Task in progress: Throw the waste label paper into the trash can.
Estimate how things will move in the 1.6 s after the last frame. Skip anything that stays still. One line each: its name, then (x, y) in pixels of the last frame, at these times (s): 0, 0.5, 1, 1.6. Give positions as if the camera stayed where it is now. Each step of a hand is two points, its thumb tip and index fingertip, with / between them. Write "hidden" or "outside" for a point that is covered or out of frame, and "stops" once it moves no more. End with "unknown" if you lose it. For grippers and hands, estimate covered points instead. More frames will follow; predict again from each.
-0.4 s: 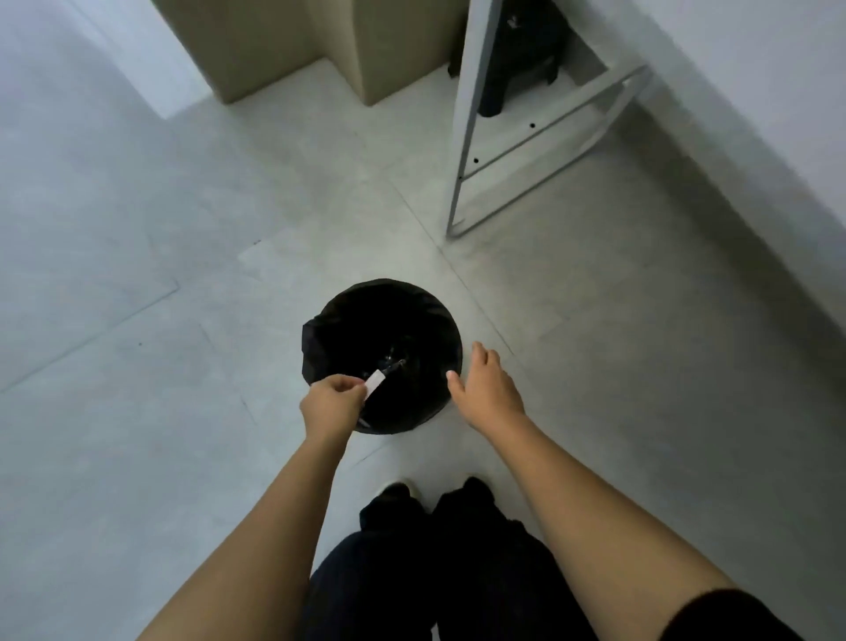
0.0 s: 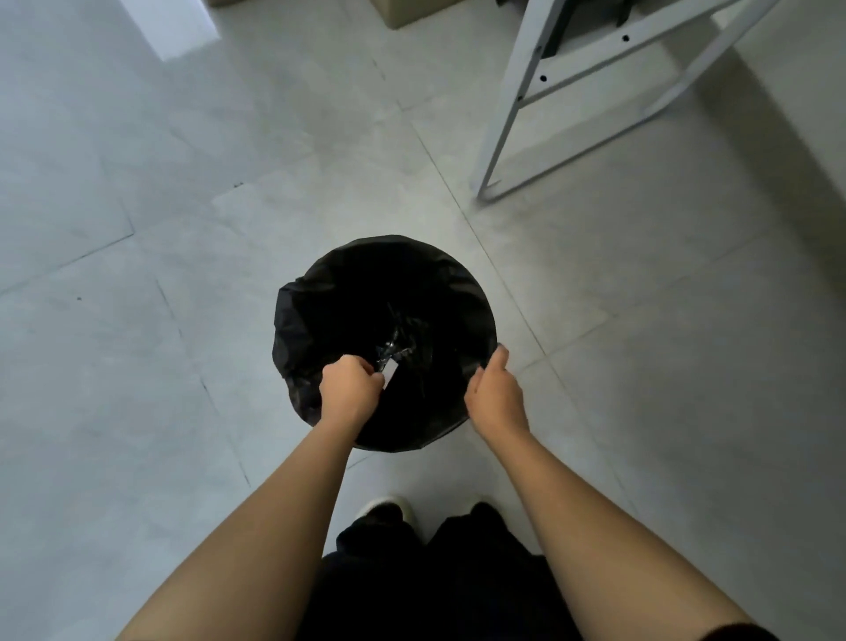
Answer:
left hand: (374, 374)/(376, 383) (286, 281)/(308, 305) unknown
right hand: (486, 367)/(504, 346) (469, 290)/(521, 238) unknown

